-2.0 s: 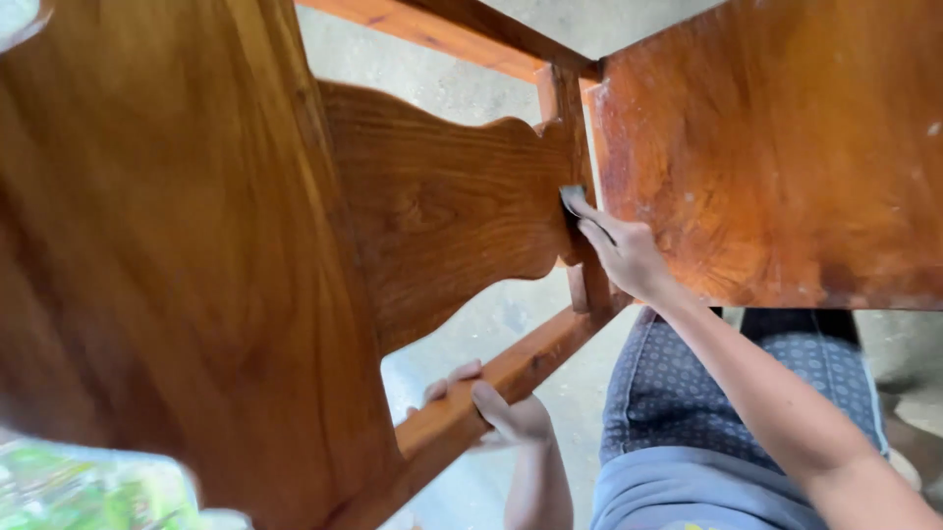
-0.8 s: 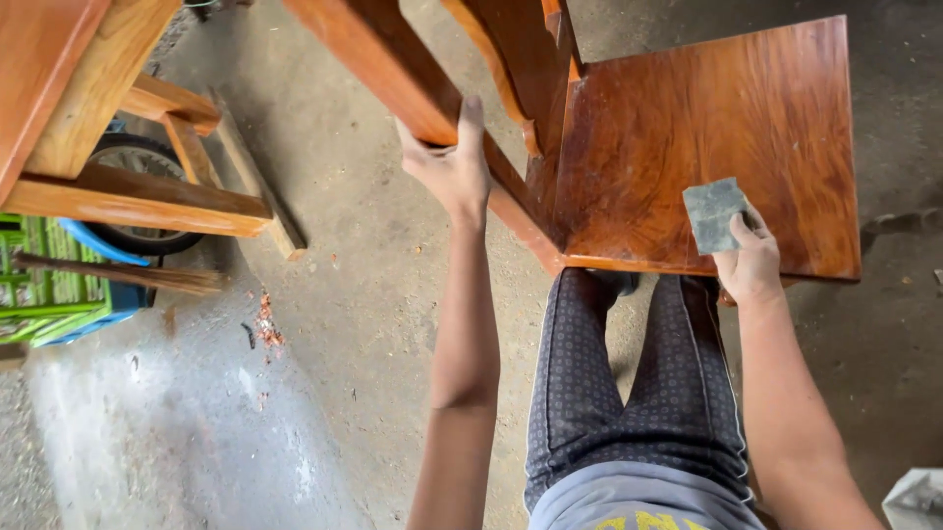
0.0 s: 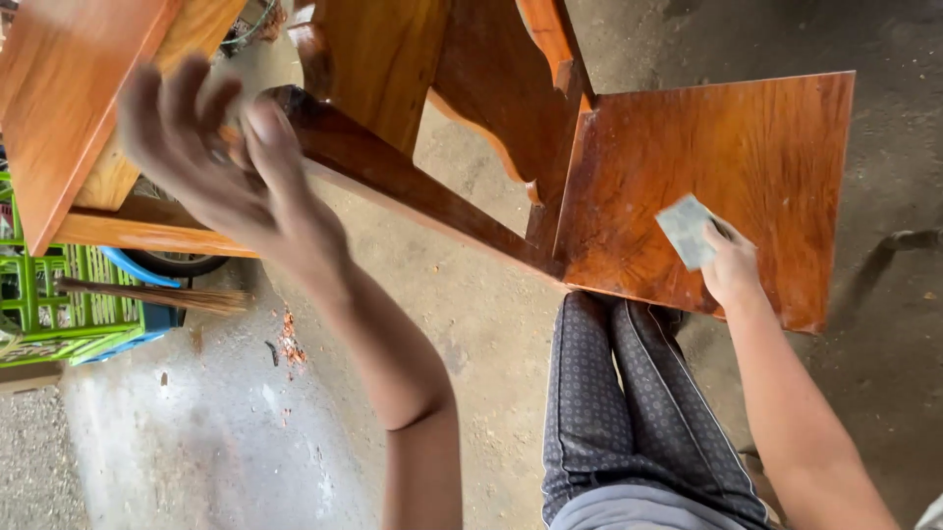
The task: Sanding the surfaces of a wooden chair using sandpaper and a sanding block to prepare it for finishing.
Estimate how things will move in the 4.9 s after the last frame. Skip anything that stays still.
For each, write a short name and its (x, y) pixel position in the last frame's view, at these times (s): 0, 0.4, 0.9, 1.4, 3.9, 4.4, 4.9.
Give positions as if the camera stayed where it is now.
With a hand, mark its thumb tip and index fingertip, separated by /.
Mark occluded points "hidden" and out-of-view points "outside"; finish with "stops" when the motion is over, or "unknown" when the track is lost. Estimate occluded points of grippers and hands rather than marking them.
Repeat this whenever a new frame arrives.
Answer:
small worn gray sandpaper piece: (688, 231) (644, 189) (665, 168) (503, 38) (540, 116) (546, 75) (595, 106)
left hand: (315, 115)/(231, 77) outside (282, 210)/(313, 195) outside unknown
right hand: (706, 222)/(705, 215) (666, 170)/(670, 176) (676, 146)/(676, 133) (505, 13)/(496, 19) (534, 134)/(533, 131) (536, 80)/(536, 89) (604, 60)/(588, 84)

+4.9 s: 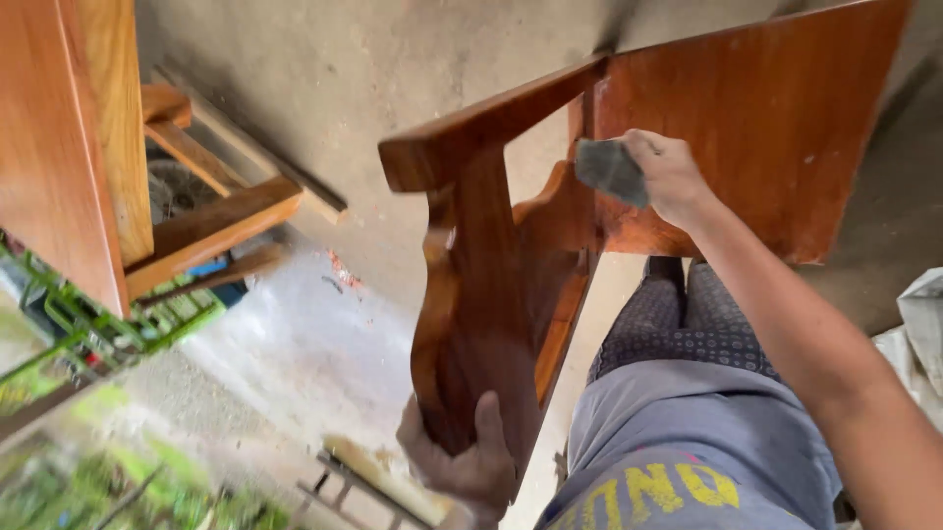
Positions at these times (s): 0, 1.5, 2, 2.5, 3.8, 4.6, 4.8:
small worn gray sandpaper piece: (610, 171) outside stops
large black sandpaper sheet with yellow backing: hidden outside outside outside (804, 393) (788, 467) (809, 449)
right hand: (614, 145)/(600, 157) outside outside outside (906, 407)/(931, 324) (942, 427)/(896, 358) outside

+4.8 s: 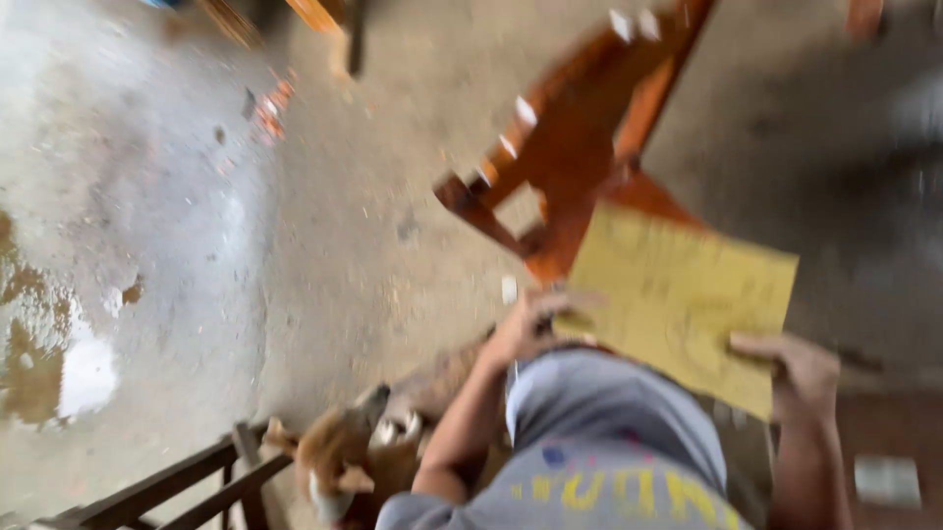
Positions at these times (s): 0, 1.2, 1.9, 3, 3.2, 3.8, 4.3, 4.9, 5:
large black sandpaper sheet with yellow backing: (678, 306) (726, 281) (876, 328) (824, 365) (827, 368) (811, 357) (805, 358) stops
left hand: (589, 342)/(602, 315) (735, 287)/(727, 264) (785, 289)/(789, 262) (736, 319)/(719, 304) (740, 311)/(714, 306) (732, 304)/(704, 306) (728, 301)/(712, 302) (713, 292)/(690, 287) (716, 292)/(692, 287)
right hand: (746, 357)/(740, 346) (801, 366)/(924, 355) (852, 400)/(889, 392) (827, 438)/(821, 470) (839, 431)/(841, 441) (833, 422)/(846, 440) (852, 450)/(843, 460) stops

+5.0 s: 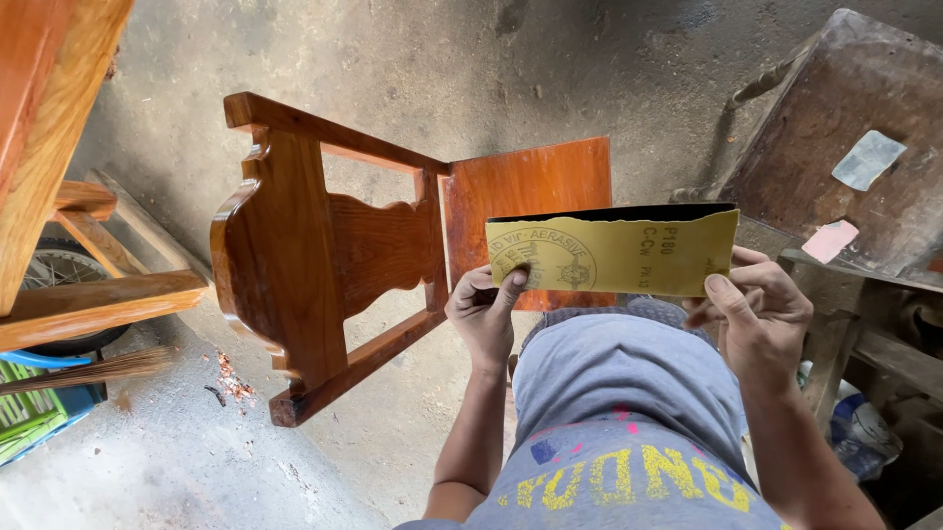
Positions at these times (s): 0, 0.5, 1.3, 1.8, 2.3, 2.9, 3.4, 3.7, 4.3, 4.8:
large black sandpaper sheet with yellow backing: (611, 253) (616, 255) (559, 221) (533, 218) (539, 227) (539, 233) (536, 237) (529, 232) (534, 239) (535, 238)
left hand: (517, 276)/(501, 290) (518, 277)/(504, 293) (527, 238)/(508, 244) (506, 243)/(491, 249) (513, 246)/(493, 251) (556, 269)/(543, 249) (532, 280)/(516, 266) (528, 245)/(490, 270) (511, 256)/(478, 291) (492, 276)/(468, 286)
right hand: (715, 282)/(719, 292) (721, 282)/(723, 292) (602, 217)/(612, 219) (566, 219)/(563, 209) (566, 254)/(564, 234) (571, 257)/(569, 232) (567, 258)/(565, 235) (561, 261)/(560, 235) (567, 263)/(564, 238) (570, 261)/(566, 236)

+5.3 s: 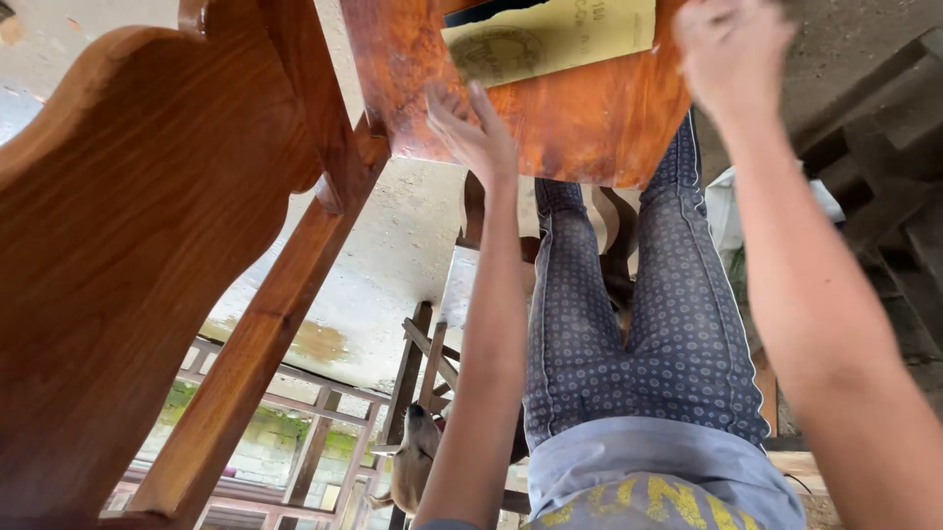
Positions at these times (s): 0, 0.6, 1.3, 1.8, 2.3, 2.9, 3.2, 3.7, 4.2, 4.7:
large black sandpaper sheet with yellow backing: (551, 35) (616, 36) (610, 20) outside outside outside outside outside (684, 68) (784, 510)
left hand: (474, 90)/(434, 80) (597, 68)/outside (596, 80)/outside (585, 12)/outside (611, 87)/outside (678, 45)/(568, 6) (653, 50)/(565, 14) (653, 13)/outside (671, 132)/(635, 92) (740, 521)/(736, 465)
right hand: (654, 21)/(678, 5) (650, 61)/(653, 70) (647, 14)/(643, 49) outside (644, 80)/(647, 111) (745, 197)/(773, 185) (757, 222)/(777, 205) (778, 248)/(797, 228) (782, 249)/(802, 225) outside/(832, 505)

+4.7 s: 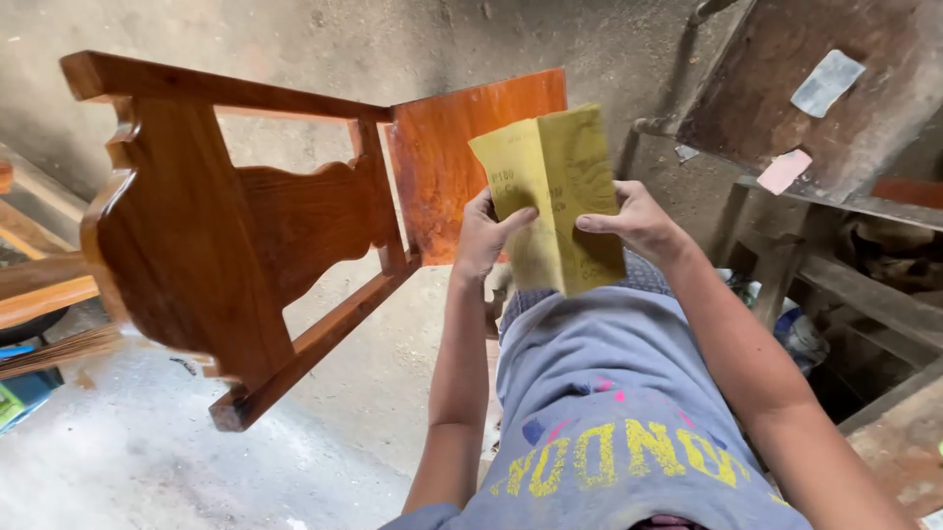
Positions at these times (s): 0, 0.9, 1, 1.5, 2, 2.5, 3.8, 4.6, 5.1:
large black sandpaper sheet with yellow backing: (551, 202) (649, 215) (630, 218) (645, 277) (635, 291) (631, 287) (621, 266) (615, 272) (626, 252)
left hand: (545, 219)/(529, 191) (624, 254)/(618, 226) (615, 250)/(611, 233) (641, 316)/(643, 244) (648, 310)/(646, 268) (667, 302)/(667, 277) (643, 294)/(633, 249) (643, 289)/(642, 271) (624, 284)/(614, 252)
right hand: (568, 232)/(569, 198) (668, 232)/(683, 177) (751, 197)/(746, 171) (726, 301)/(717, 286) (693, 317)/(716, 263) (691, 302)/(703, 287) (714, 288)/(713, 278) (663, 266)/(653, 277) (685, 258)/(666, 271)

